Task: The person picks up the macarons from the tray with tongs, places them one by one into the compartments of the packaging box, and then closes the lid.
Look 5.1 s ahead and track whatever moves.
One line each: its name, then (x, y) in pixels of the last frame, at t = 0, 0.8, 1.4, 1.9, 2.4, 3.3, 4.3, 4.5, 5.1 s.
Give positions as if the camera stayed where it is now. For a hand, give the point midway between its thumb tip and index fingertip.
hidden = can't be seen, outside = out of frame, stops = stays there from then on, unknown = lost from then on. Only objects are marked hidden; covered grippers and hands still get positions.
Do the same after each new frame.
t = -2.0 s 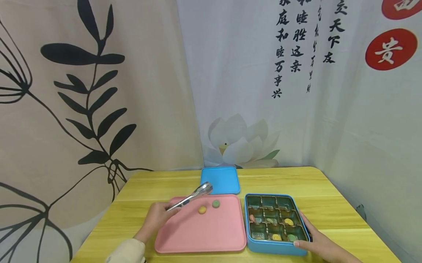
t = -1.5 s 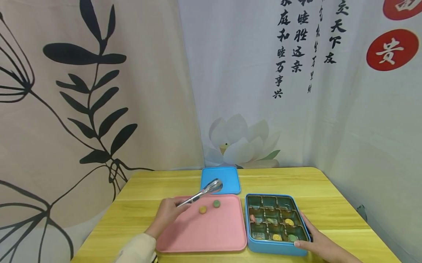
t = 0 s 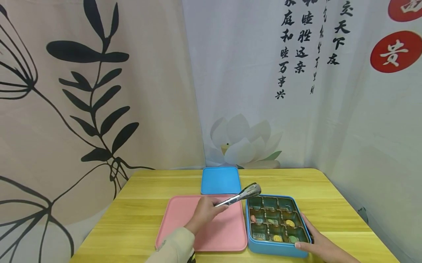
metal tongs: (237, 197) (239, 198) (229, 195) (216, 192) (203, 191) (180, 197) (181, 212) stops
left hand: (222, 208) (223, 210) (216, 205) (203, 201) (190, 201) (167, 207) (164, 222) stops

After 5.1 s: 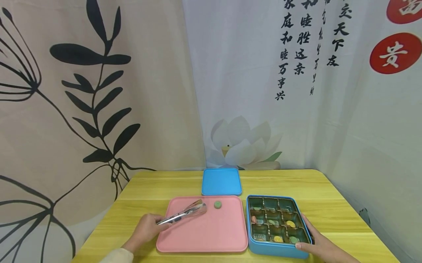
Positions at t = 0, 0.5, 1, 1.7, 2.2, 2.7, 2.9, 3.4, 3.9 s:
metal tongs: (182, 215) (182, 214) (183, 210) (193, 203) (206, 199) (222, 197) (229, 197) (246, 199) (250, 201)
left hand: (166, 225) (166, 224) (168, 220) (178, 215) (191, 210) (208, 206) (214, 207) (229, 210) (233, 212)

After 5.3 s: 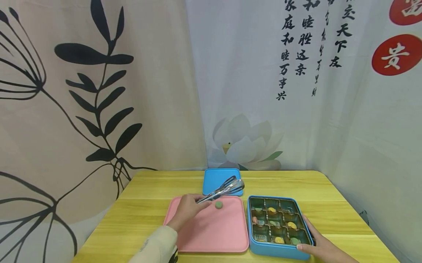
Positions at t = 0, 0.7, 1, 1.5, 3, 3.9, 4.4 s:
metal tongs: (220, 192) (201, 195) (196, 199) (196, 205) (198, 210) stops
left hand: (206, 202) (189, 203) (183, 208) (181, 214) (184, 217) stops

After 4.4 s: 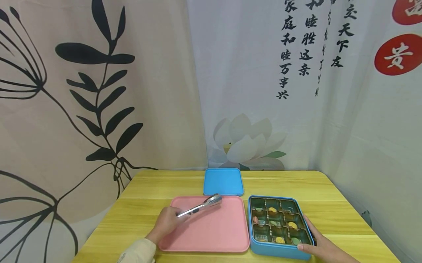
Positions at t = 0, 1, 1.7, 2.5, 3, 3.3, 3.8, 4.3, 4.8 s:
metal tongs: (199, 207) (204, 202) (214, 199) (235, 195) (249, 196) (260, 198) (269, 201) (272, 200) (267, 196)
left hand: (183, 219) (189, 213) (198, 209) (220, 206) (233, 205) (241, 208) (247, 210) stops

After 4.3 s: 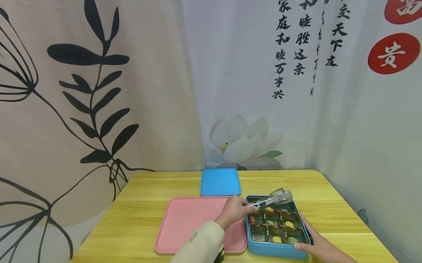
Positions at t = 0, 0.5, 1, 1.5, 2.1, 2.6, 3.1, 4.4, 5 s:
metal tongs: (268, 200) (263, 196) (250, 191) (235, 189) (204, 186) (175, 188) (152, 191) (154, 196) (153, 198)
left hand: (247, 211) (245, 209) (236, 202) (222, 199) (191, 194) (163, 196) (140, 199) (142, 205) (141, 208)

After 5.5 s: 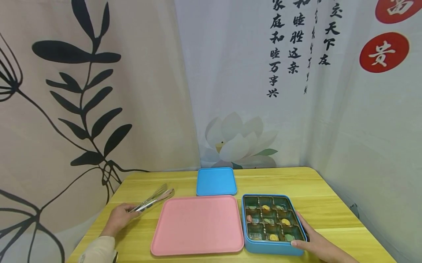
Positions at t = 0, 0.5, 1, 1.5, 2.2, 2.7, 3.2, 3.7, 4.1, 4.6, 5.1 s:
left hand: (136, 211) (132, 205) (139, 195) (162, 182) (188, 178) (191, 179) (194, 182) (195, 185) stops

